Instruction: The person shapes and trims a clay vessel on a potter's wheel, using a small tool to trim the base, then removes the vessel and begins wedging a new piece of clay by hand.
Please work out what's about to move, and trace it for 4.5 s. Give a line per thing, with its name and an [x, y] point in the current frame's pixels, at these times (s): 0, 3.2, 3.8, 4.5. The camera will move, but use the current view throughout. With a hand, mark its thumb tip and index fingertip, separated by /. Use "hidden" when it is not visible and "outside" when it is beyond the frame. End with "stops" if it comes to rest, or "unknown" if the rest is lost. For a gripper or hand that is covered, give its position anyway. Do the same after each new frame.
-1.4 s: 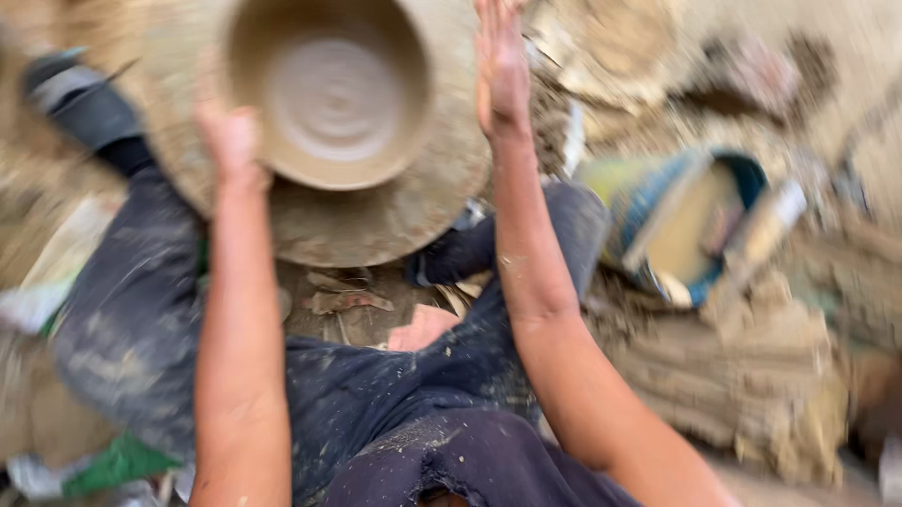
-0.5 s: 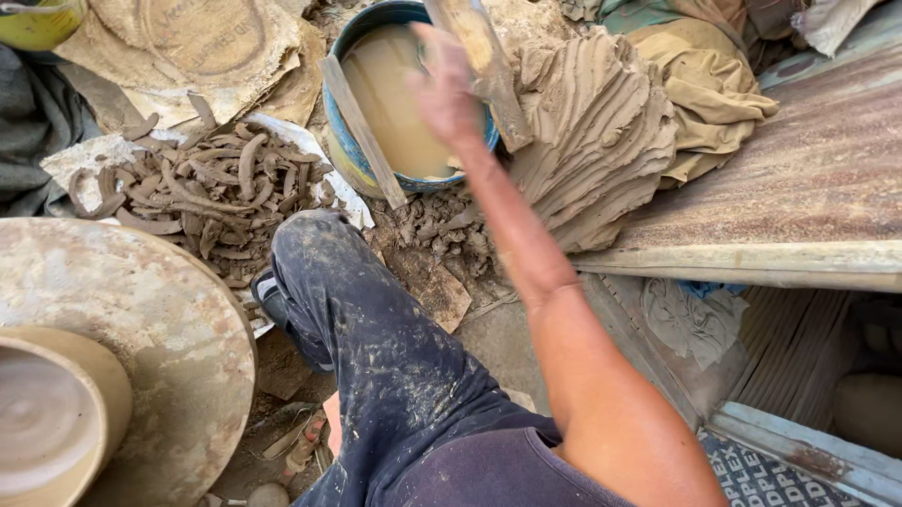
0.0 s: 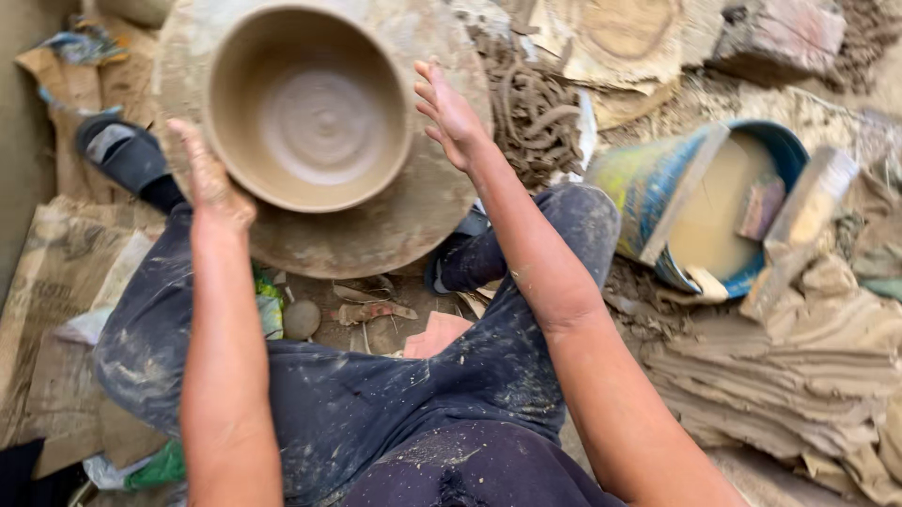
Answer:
left hand: [174, 138]/[225, 114] [401, 300]/[394, 287] [341, 315]/[342, 306] [368, 326]/[366, 313]
right hand: [431, 66]/[417, 61] [423, 32]/[443, 45] [418, 31]/[430, 37] [385, 233]/[375, 241]

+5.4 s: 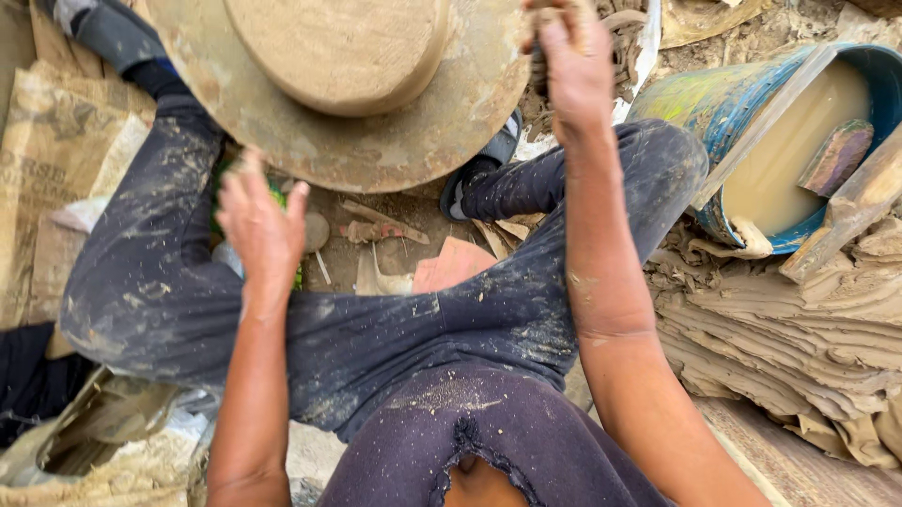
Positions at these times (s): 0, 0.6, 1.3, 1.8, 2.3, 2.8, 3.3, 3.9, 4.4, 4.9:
clay pot: [338, 45] [349, 11] [353, 10] [358, 25] [350, 11] [347, 3] [334, 6] outside [327, 2] [313, 2]
round potter's wheel: [341, 70] [341, 70] [343, 37] [336, 48] [340, 48] [341, 50] [350, 51] [335, 45] [335, 48] [319, 47]
small metal trimming tool: [540, 56] outside outside outside outside outside outside outside outside [435, 31]
left hand: [314, 190]/[253, 148] [406, 103]/[390, 0] [419, 33]/outside outside [291, 16]/[246, 3] [386, 79]/[324, 78] outside [240, 17]/outside [334, 112]/[290, 100] [408, 132]/[375, 105]
right hand: [545, 14]/[537, 2] outside/[467, 7] outside/[470, 4] outside/[472, 2] outside outside outside/[458, 0] outside/[452, 6] outside/[454, 15] [447, 32]/[450, 43]

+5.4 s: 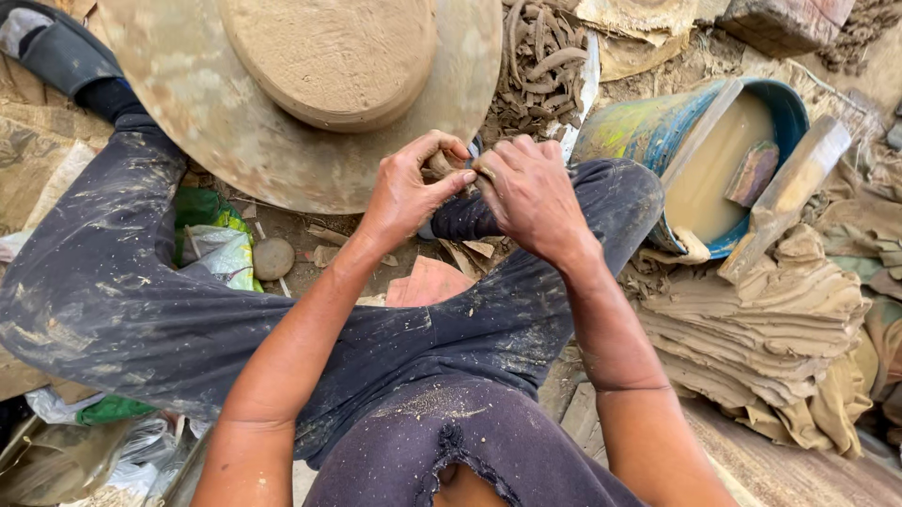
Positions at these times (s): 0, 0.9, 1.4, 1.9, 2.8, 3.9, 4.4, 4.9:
small metal trimming tool: [472, 166] [684, 172] [528, 169] hidden hidden hidden hidden hidden
flat wooden paddle: [789, 194] [789, 194] [789, 194] [803, 198] [807, 177] [489, 45] [457, 47] [446, 57]
strip of trimmed clay: [440, 163] [597, 61] hidden hidden hidden hidden hidden hidden
left hand: [477, 179]/[464, 149] [607, 63]/[591, 71] [537, 150]/[539, 141] [399, 244]/[394, 234] [212, 15]/outside [256, 29]/[200, 6] unknown
right hand: [479, 185]/[482, 171] [707, 188]/[708, 189] [552, 179]/[548, 156] [776, 225]/[807, 205] [826, 160]/[863, 145] [451, 131]/[492, 51] [452, 134]/[485, 64] [440, 122]/[478, 55]

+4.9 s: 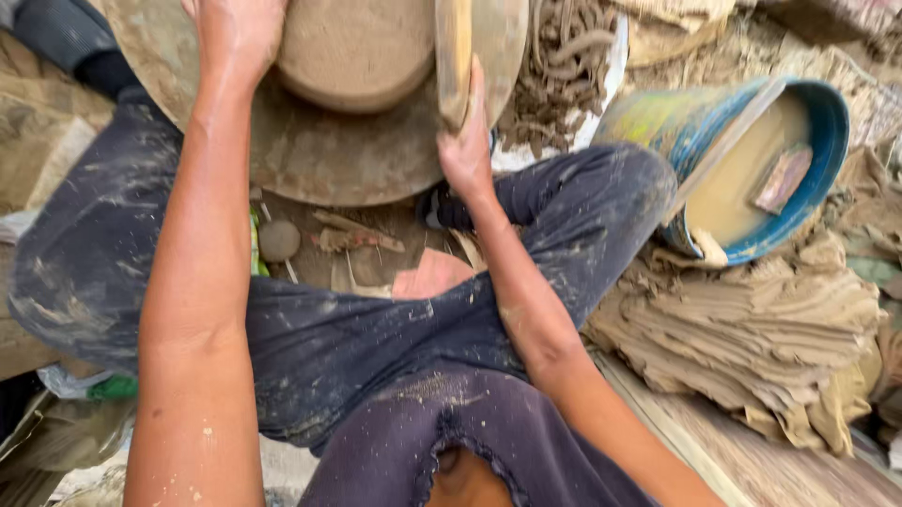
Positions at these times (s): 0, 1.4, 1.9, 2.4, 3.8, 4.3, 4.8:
clay pot: hidden [313, 43] [289, 58] [276, 71] [269, 76] [269, 83] [262, 79]
round potter's wheel: hidden [315, 75] [303, 86] [290, 95] [283, 99] [300, 100] [300, 90]
flat wooden paddle: [454, 59] [417, 46] [417, 47] [412, 41] [357, 44] [320, 75] [277, 87]
right hand: [446, 126]/[488, 58] [422, 133]/[454, 54] [423, 134]/[451, 59] [428, 129]/[455, 54] [478, 130]/[446, 52] [460, 144]/[414, 70] [428, 141]/[373, 71]

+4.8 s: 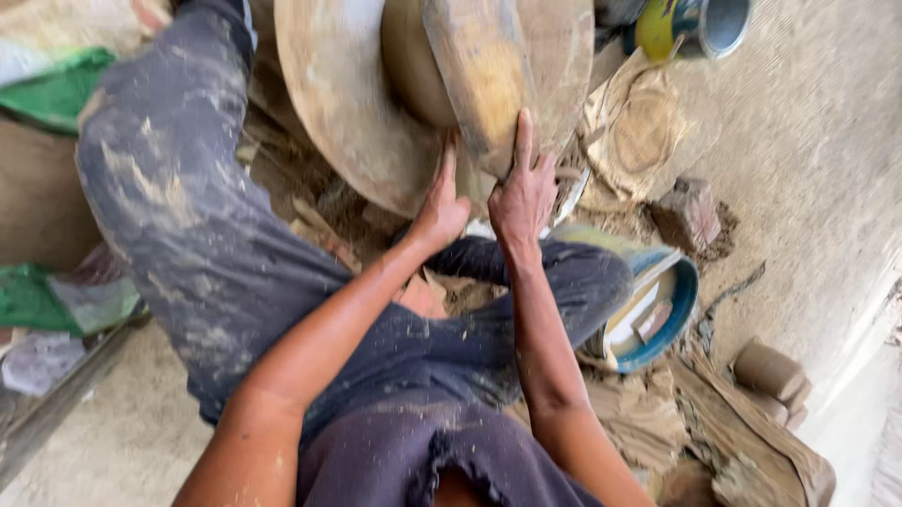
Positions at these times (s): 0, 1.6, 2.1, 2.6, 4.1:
clay pot: [423, 59] [477, 69] stops
flat wooden paddle: [482, 79] [708, 230] [657, 309] [638, 321] [656, 297]
clay-caked reddish hole punch: [319, 225] [319, 225] [319, 225] [319, 219] [595, 37]
left hand: [460, 194]/[446, 128] [439, 220]/[462, 190] [375, 244]/[386, 236] [320, 241]/[316, 232] [297, 7]/outside
right hand: [513, 179]/[535, 113] [670, 248]/[743, 234] [619, 329]/[663, 331] [638, 320]/[642, 329] [602, 43]/[687, 31]

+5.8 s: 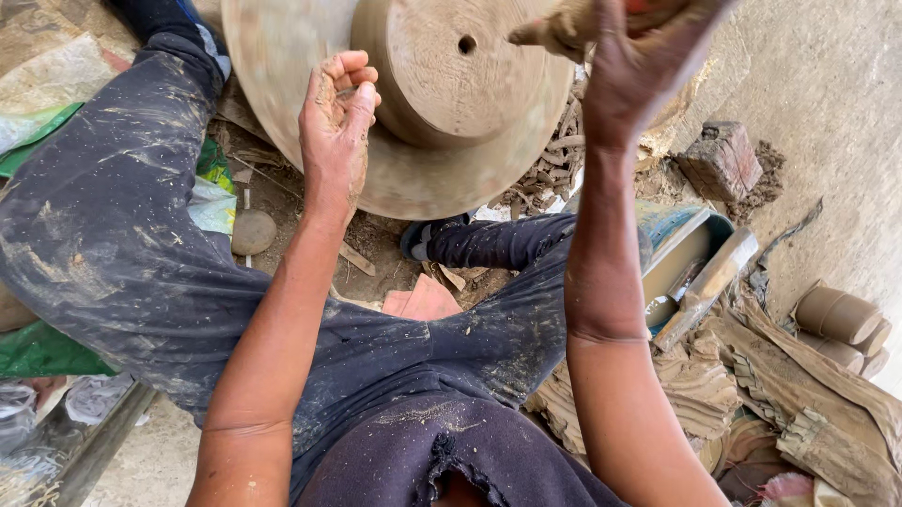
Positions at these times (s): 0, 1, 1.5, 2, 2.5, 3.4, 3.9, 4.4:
clay pot: [451, 63] [408, 83] [428, 78] [434, 77] [421, 65] [430, 61] [416, 73] [496, 47]
round potter's wheel: [402, 87] [390, 108] [396, 96] [389, 101] [383, 91] [408, 80] [422, 111] [422, 111]
clay-caked reddish hole punch: hidden [389, 240] [324, 250] stops
left hand: [372, 91]/[365, 63] [242, 75]/[228, 65] [238, 77]/[232, 71] [240, 79]/[236, 73] [240, 84]/[235, 77] [268, 112]/[238, 100] [300, 14]/outside outside

